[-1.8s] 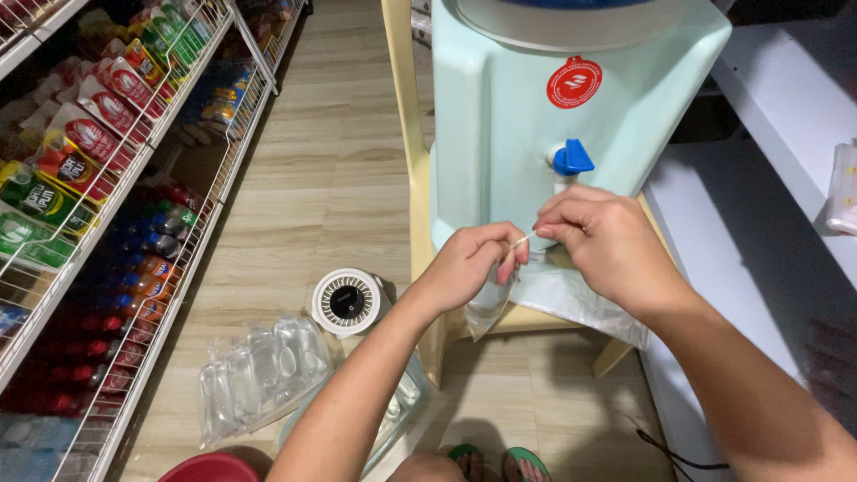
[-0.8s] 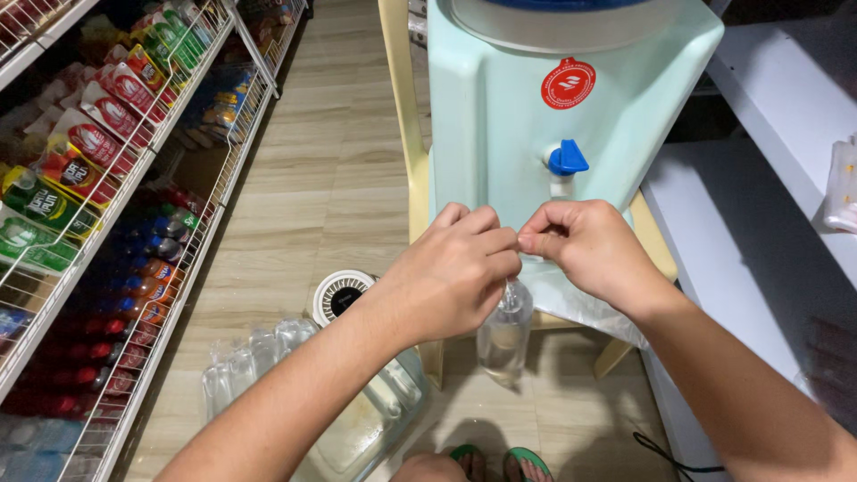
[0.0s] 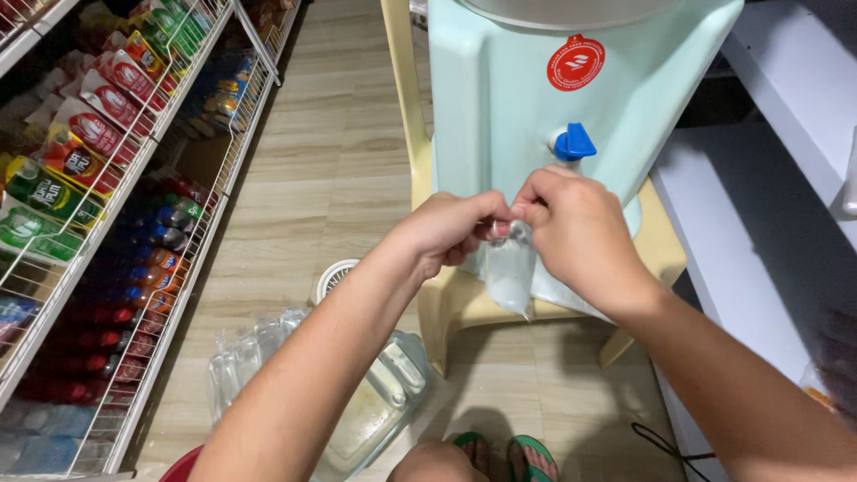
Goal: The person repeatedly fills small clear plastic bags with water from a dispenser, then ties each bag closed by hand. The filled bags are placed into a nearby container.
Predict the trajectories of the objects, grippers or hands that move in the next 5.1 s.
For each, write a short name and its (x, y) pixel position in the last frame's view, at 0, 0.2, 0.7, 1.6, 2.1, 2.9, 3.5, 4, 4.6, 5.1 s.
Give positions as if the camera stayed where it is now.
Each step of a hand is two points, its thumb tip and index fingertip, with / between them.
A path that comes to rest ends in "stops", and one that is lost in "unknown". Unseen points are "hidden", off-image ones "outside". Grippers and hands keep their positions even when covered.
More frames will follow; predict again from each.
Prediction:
small water-filled clear plastic bag: (509, 272) (517, 268) (513, 227) (525, 233) (530, 233) (532, 246) (533, 248) (531, 250) (526, 249) (523, 248)
left hand: (505, 209)/(495, 230) (495, 216)/(491, 229) (487, 217)/(504, 216) (521, 271)/(531, 235) (532, 258)/(539, 232) (534, 246)/(526, 241) (527, 244)/(524, 243) (520, 244)/(519, 244) (512, 236)/(513, 236) (508, 233)/(508, 231)
right hand: (526, 204)/(527, 206) (516, 210)/(520, 216) (522, 201)/(531, 209) (537, 242)/(537, 239) (541, 240)/(544, 242) (547, 241)/(536, 246) (543, 247)/(535, 252) (541, 242)/(537, 249) (525, 252)/(527, 242) (528, 244)/(530, 237)

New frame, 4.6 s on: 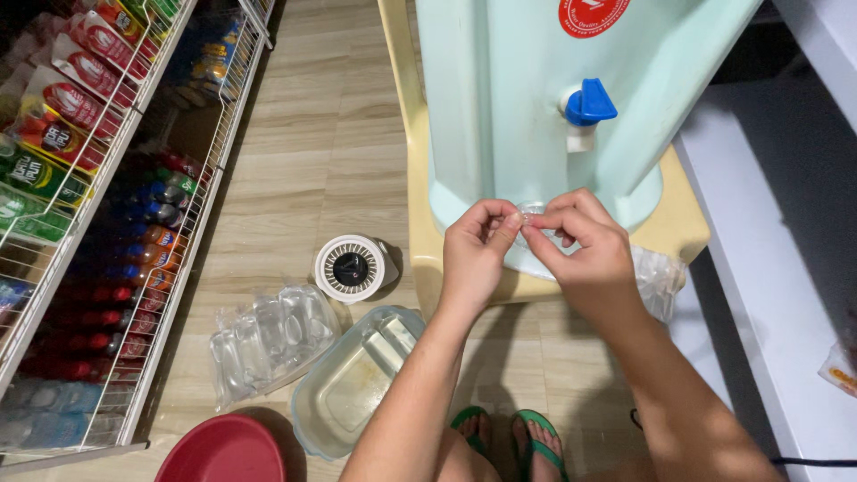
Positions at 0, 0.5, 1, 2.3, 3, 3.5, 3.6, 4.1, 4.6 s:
small water-filled clear plastic bag: (530, 230) (527, 230) (442, 295) (355, 381) stops
empty clear plastic bag: hidden hidden hidden hidden (574, 271) (609, 199) (626, 193) (674, 195) (642, 208)
left hand: (517, 215)/(518, 215) (511, 212)/(511, 210) (465, 324)/(442, 239) (355, 355)/(350, 341) (518, 252)/(523, 199) (514, 214)/(512, 213) (516, 221)/(520, 215) (559, 203)/(554, 186) (530, 211)/(541, 208)
right hand: (531, 233)/(533, 222) (534, 224)/(537, 216) (459, 284)/(461, 268) (500, 265)/(500, 253) (558, 231)/(558, 226) (652, 180)/(636, 185) (682, 172)/(662, 178) (750, 174)/(706, 162) (739, 179)/(753, 165)

